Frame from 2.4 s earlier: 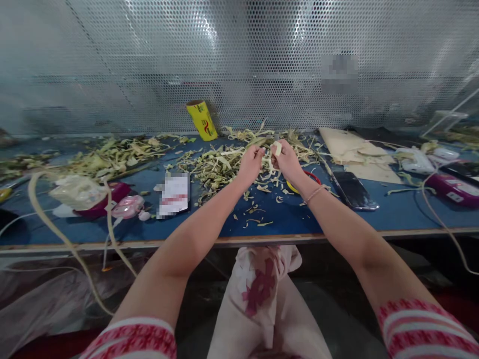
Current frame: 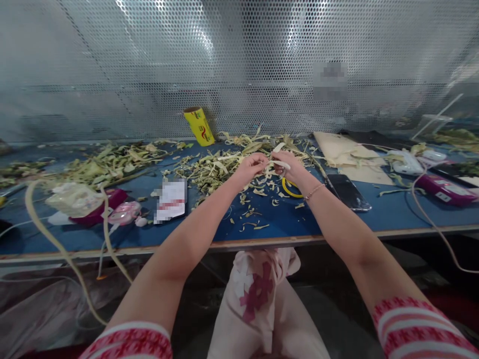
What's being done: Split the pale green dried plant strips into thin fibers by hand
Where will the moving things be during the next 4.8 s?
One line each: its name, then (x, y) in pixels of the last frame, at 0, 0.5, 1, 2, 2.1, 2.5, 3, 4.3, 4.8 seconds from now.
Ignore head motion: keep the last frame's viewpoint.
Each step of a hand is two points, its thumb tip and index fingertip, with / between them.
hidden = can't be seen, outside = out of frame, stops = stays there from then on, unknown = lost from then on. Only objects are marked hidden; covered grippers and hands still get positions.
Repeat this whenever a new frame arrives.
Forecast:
pale green dried plant strip: (275, 160) (269, 162) (265, 161) (268, 153) (267, 153) (265, 151) (263, 152) (266, 160) (263, 160)
left hand: (271, 164)/(266, 166) (269, 166)/(267, 168) (262, 156)/(259, 159) (269, 168)/(270, 169) (272, 169)/(270, 172) (273, 168)/(265, 173) (267, 164)/(263, 167) (264, 167)/(260, 171) unknown
right hand: (267, 152)/(277, 158) (266, 152)/(276, 157) (270, 153)/(272, 143) (265, 152)/(258, 152) (264, 153)/(258, 157) (260, 154)/(256, 161) (260, 151)/(254, 159) (264, 156)/(265, 158) (263, 159)/(260, 158)

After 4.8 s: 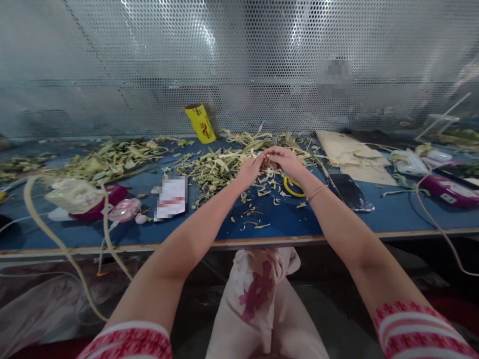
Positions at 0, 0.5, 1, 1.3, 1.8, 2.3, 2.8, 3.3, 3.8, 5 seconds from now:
pale green dried plant strip: (265, 158) (262, 156) (266, 157) (266, 153) (272, 146) (271, 147) (268, 154) (268, 155) (265, 158) (262, 158)
right hand: (265, 157)/(262, 156) (265, 153)/(262, 156) (266, 150)/(265, 157) (265, 149)/(268, 155) (268, 149)/(272, 146) (272, 139)/(272, 150) (267, 151)/(272, 159) (268, 152)/(272, 158) (265, 155)/(269, 160) (265, 150)/(262, 151)

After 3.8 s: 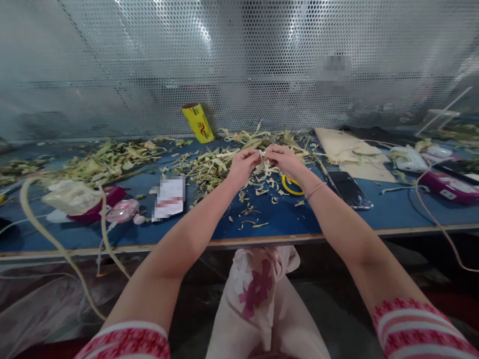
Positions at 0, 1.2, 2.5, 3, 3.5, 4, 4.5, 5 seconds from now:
left hand: (262, 152)/(260, 155) (252, 149)/(251, 154) (261, 146)/(256, 156) (236, 138)/(234, 150) (223, 143)/(227, 150) (251, 146)/(251, 155) (263, 175)/(263, 172) (259, 165)/(260, 160)
right hand: (262, 153)/(266, 159) (262, 148)/(259, 150) (273, 144)/(270, 139) (276, 146)/(272, 136) (273, 145)/(271, 133) (270, 147)/(265, 142) (267, 159)/(260, 156) (264, 160)/(262, 159)

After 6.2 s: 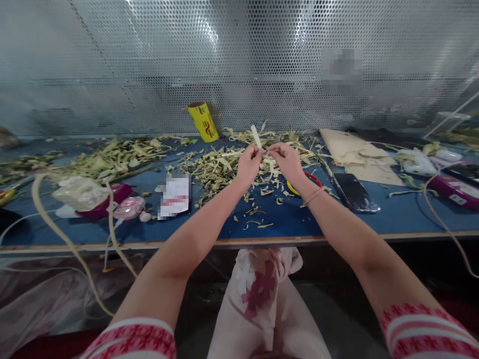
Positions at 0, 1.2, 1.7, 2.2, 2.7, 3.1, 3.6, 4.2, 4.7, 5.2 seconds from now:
pale green dried plant strip: (257, 140) (254, 138) (246, 144) (244, 143) (241, 143) (243, 140) (248, 147) (245, 147) (247, 142) (246, 147)
right hand: (269, 152)/(267, 151) (271, 148)/(270, 147) (273, 146)/(272, 145) (267, 150)/(267, 149) (266, 149)/(268, 152) (269, 150)/(271, 149) (271, 145)/(275, 144) (271, 148)/(271, 147) (267, 159)/(269, 155) (268, 155)/(271, 153)

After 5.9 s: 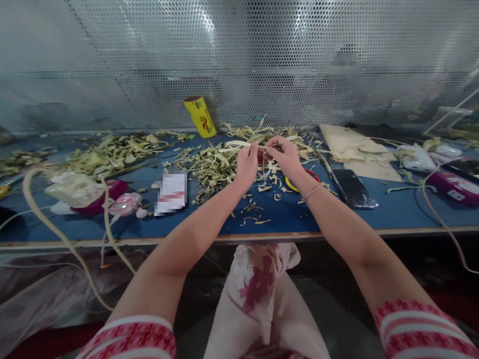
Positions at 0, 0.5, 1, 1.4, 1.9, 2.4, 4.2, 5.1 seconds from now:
pale green dried plant strip: (242, 145) (241, 140) (245, 138) (249, 142) (268, 143) (270, 158) (257, 149) (267, 153)
right hand: (263, 146)/(267, 148) (262, 145)/(264, 148) (265, 144)/(265, 145) (269, 148)/(271, 147) (266, 154)/(271, 148) (266, 153)/(269, 149) (259, 166)/(257, 169) (268, 149)/(268, 151)

